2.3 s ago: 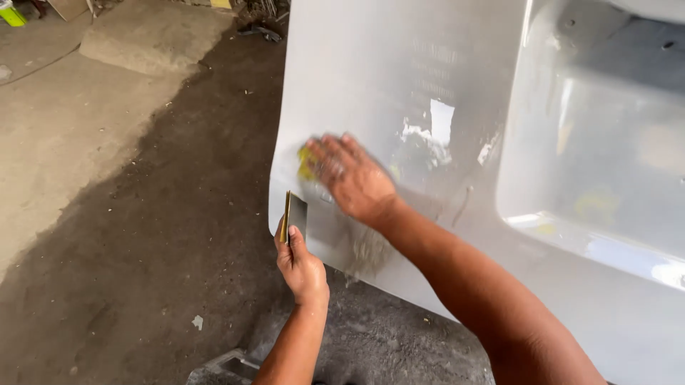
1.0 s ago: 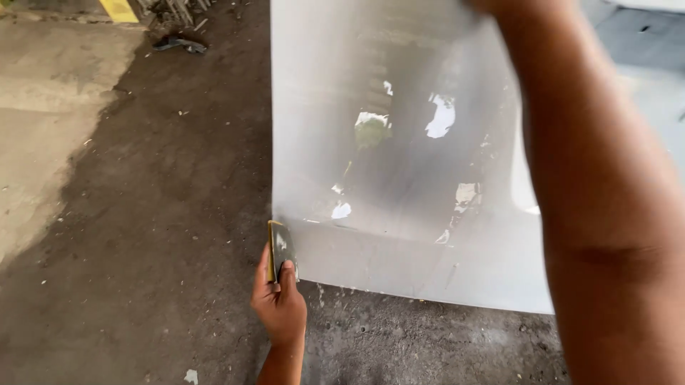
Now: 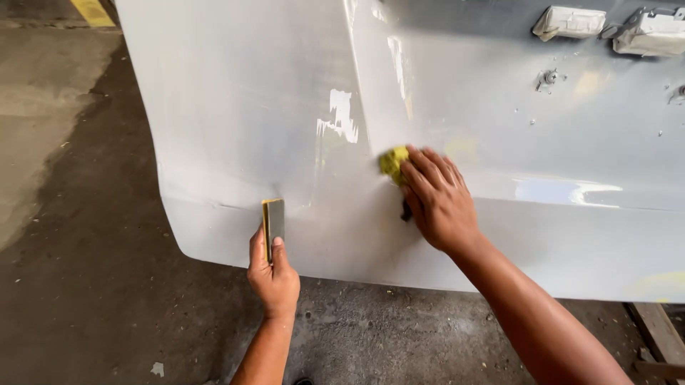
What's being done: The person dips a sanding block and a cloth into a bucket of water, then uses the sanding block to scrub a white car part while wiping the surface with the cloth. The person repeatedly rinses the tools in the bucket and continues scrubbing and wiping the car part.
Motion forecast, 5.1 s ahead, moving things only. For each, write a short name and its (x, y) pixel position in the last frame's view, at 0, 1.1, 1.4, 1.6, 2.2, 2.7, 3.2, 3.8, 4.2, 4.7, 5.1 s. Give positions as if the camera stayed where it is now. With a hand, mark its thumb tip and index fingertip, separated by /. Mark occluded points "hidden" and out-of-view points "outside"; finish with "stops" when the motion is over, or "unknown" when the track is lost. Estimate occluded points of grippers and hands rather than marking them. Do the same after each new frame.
yellow and grey cloth: (397, 166) (316, 247) (180, 222) (211, 251) (346, 192) (350, 194) (348, 191) (345, 189) (348, 192) (346, 191) (430, 173)
dark grey sanding block: (274, 228) (172, 278) (167, 280) (151, 276) (183, 216) (190, 202) (198, 229) (252, 254) (283, 262) (316, 254) (343, 177)
left hand: (277, 239)/(268, 220) (180, 288)/(162, 271) (170, 287)/(158, 270) (153, 284)/(145, 267) (193, 223)/(174, 206) (203, 211)/(181, 191) (213, 232)/(193, 217) (270, 252)/(245, 251) (294, 257)/(272, 255) (319, 271)/(302, 247) (348, 200)/(343, 175)
right hand: (405, 189)/(404, 158) (336, 256)/(310, 244) (205, 237)/(180, 214) (243, 276)/(217, 261) (363, 200)/(346, 174) (366, 199)/(352, 181) (362, 199)/(350, 179) (361, 199)/(346, 178) (365, 201)/(350, 179) (361, 203)/(346, 180) (443, 183)/(444, 160)

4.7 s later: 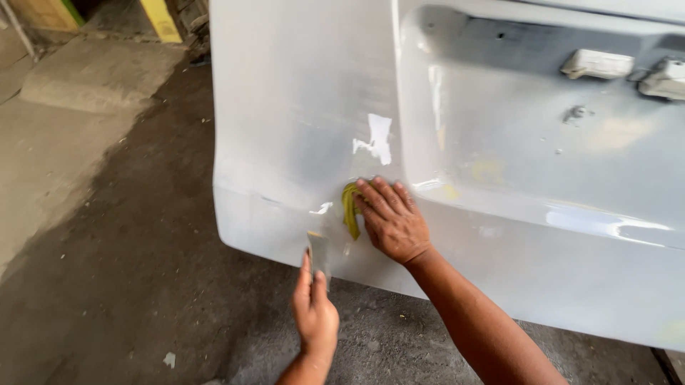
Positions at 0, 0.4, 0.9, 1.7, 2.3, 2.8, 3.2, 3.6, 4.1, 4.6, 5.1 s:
yellow and grey cloth: (354, 203) (436, 197) (482, 170) (483, 170) (475, 171) (557, 184) (577, 193) (575, 191) (579, 194) (420, 160) (523, 179)
dark grey sanding block: (319, 258) (353, 189) (422, 167) (429, 99) (448, 97) (416, 147) (445, 174) (511, 206) (510, 242) (372, 223) (432, 256)
left hand: (319, 274)/(307, 250) (355, 211)/(352, 187) (439, 225)/(428, 174) (451, 159)/(432, 100) (460, 162)/(456, 100) (444, 190)/(419, 151) (483, 214)/(452, 179) (538, 254)/(511, 207) (509, 285)/(504, 240) (406, 266)/(380, 226) (438, 303)/(437, 261)
right hand: (367, 216)/(356, 193) (447, 207)/(451, 186) (490, 184)/(494, 167) (489, 185)/(492, 169) (484, 192)/(488, 171) (569, 201)/(576, 184) (583, 207)/(586, 193) (584, 207)/(586, 192) (586, 210)/(593, 191) (415, 180)/(419, 160) (522, 193)/(532, 178)

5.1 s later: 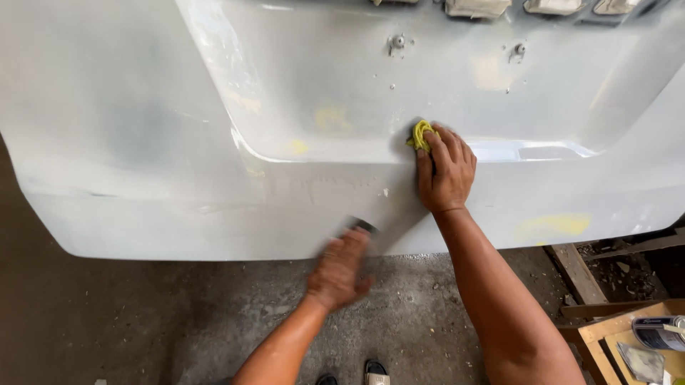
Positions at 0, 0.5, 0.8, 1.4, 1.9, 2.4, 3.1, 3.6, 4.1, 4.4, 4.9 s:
yellow and grey cloth: (422, 136) (427, 136) (422, 139) (422, 144) (415, 142) (223, 241) (238, 246) (502, 189) (456, 195) (581, 178) (444, 208)
dark grey sanding block: (359, 232) (353, 243) (356, 230) (277, 170) (248, 222) (213, 267) (221, 266) (219, 265) (253, 276) (328, 281) (379, 275)
left hand: (373, 277)/(364, 237) (359, 283)/(361, 246) (357, 271)/(356, 233) (312, 207)/(284, 172) (286, 246)/(259, 219) (237, 262)/(206, 257) (246, 263)/(213, 259) (240, 260)/(210, 260) (261, 274)/(242, 269) (333, 283)/(319, 273) (379, 281)/(368, 270)
right hand: (424, 151)/(429, 133) (427, 149)/(433, 132) (420, 155)/(424, 136) (420, 159)/(424, 141) (408, 159)/(414, 144) (246, 251)/(216, 240) (260, 262)/(235, 250) (476, 191)/(512, 188) (466, 211)/(468, 187) (563, 182)/(590, 177) (463, 222)/(447, 207)

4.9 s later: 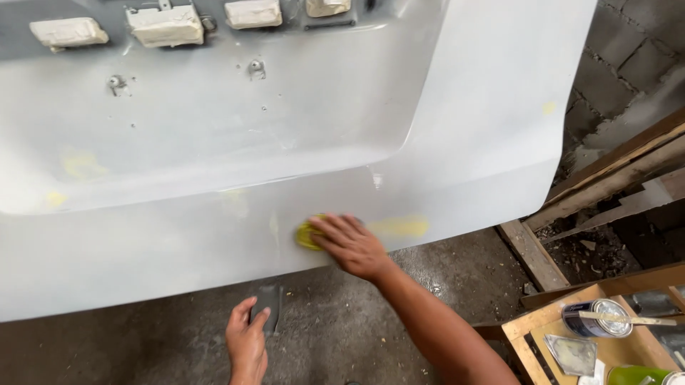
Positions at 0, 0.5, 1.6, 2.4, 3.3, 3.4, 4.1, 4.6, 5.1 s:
yellow and grey cloth: (312, 232) (437, 194) (291, 303) outside outside stops
dark grey sanding block: (267, 307) (274, 313) outside outside outside outside outside outside outside
left hand: (265, 314)/(255, 303) (273, 314)/(263, 304) outside outside outside outside outside outside outside
right hand: (335, 243)/(314, 231) (420, 201)/(444, 184) (297, 295)/(294, 284) outside outside outside outside outside outside

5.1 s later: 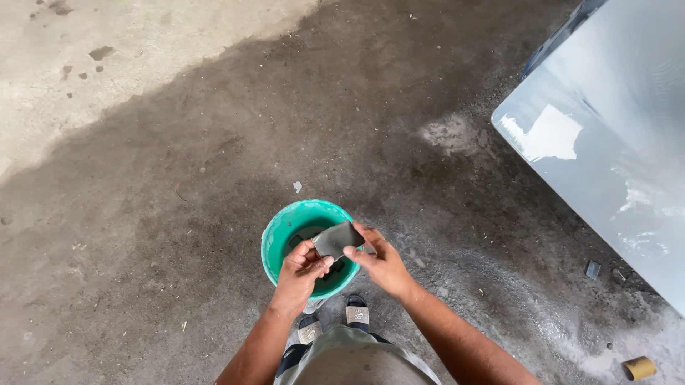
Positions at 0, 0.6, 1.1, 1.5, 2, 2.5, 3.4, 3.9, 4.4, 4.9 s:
yellow and grey cloth: (326, 237) (326, 237) (326, 237) (326, 237) (326, 237) (326, 237) (327, 229) (311, 199) (306, 233) (304, 259)
dark grey sanding block: (338, 241) (330, 244) (338, 261) (341, 260) (340, 264) (329, 259) (335, 233) (328, 242) (326, 262) (315, 278)
left hand: (330, 259)/(328, 247) (321, 258)/(319, 235) (321, 252)/(322, 244) (322, 251)/(324, 251) (324, 255)/(323, 253) (314, 246)/(319, 249) (321, 234)/(320, 235) (305, 208)/(305, 202) (281, 225)/(279, 221) (287, 245)/(305, 236)
right hand: (349, 250)/(354, 225) (351, 252)/(339, 236) (347, 259)/(342, 249) (349, 256)/(342, 247) (346, 250)/(344, 250) (348, 265)/(333, 252) (345, 240)/(340, 233) (338, 244)/(335, 241) (332, 254)/(329, 244) (317, 264)/(314, 256)

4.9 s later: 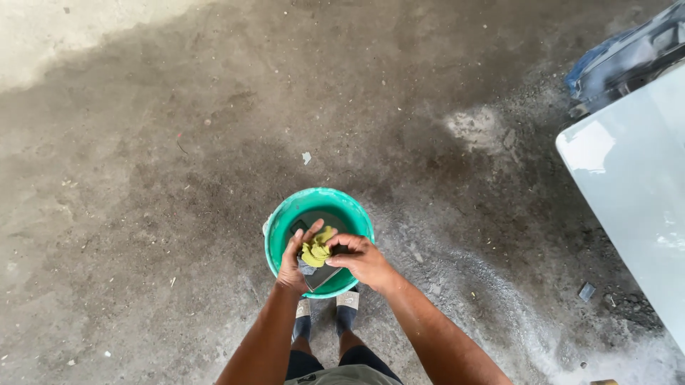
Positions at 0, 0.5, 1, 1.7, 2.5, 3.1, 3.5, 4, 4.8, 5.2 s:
yellow and grey cloth: (316, 251) (319, 239) (329, 237) (344, 226) (395, 225) outside outside (635, 164) outside outside
dark grey sanding block: (324, 275) (348, 281) (326, 279) (359, 274) (400, 269) outside outside outside outside outside
left hand: (299, 230)/(319, 221) (321, 236)/(319, 220) (349, 240)/(343, 227) (371, 235)/(355, 223) (397, 213)/(389, 208) outside (641, 148)/outside (597, 180)/(631, 168) outside outside
right hand: (329, 261)/(327, 250) (355, 278)/(356, 247) (335, 266)/(336, 257) (331, 257)/(328, 249) (404, 274)/(417, 256) outside outside outside (664, 254)/outside outside

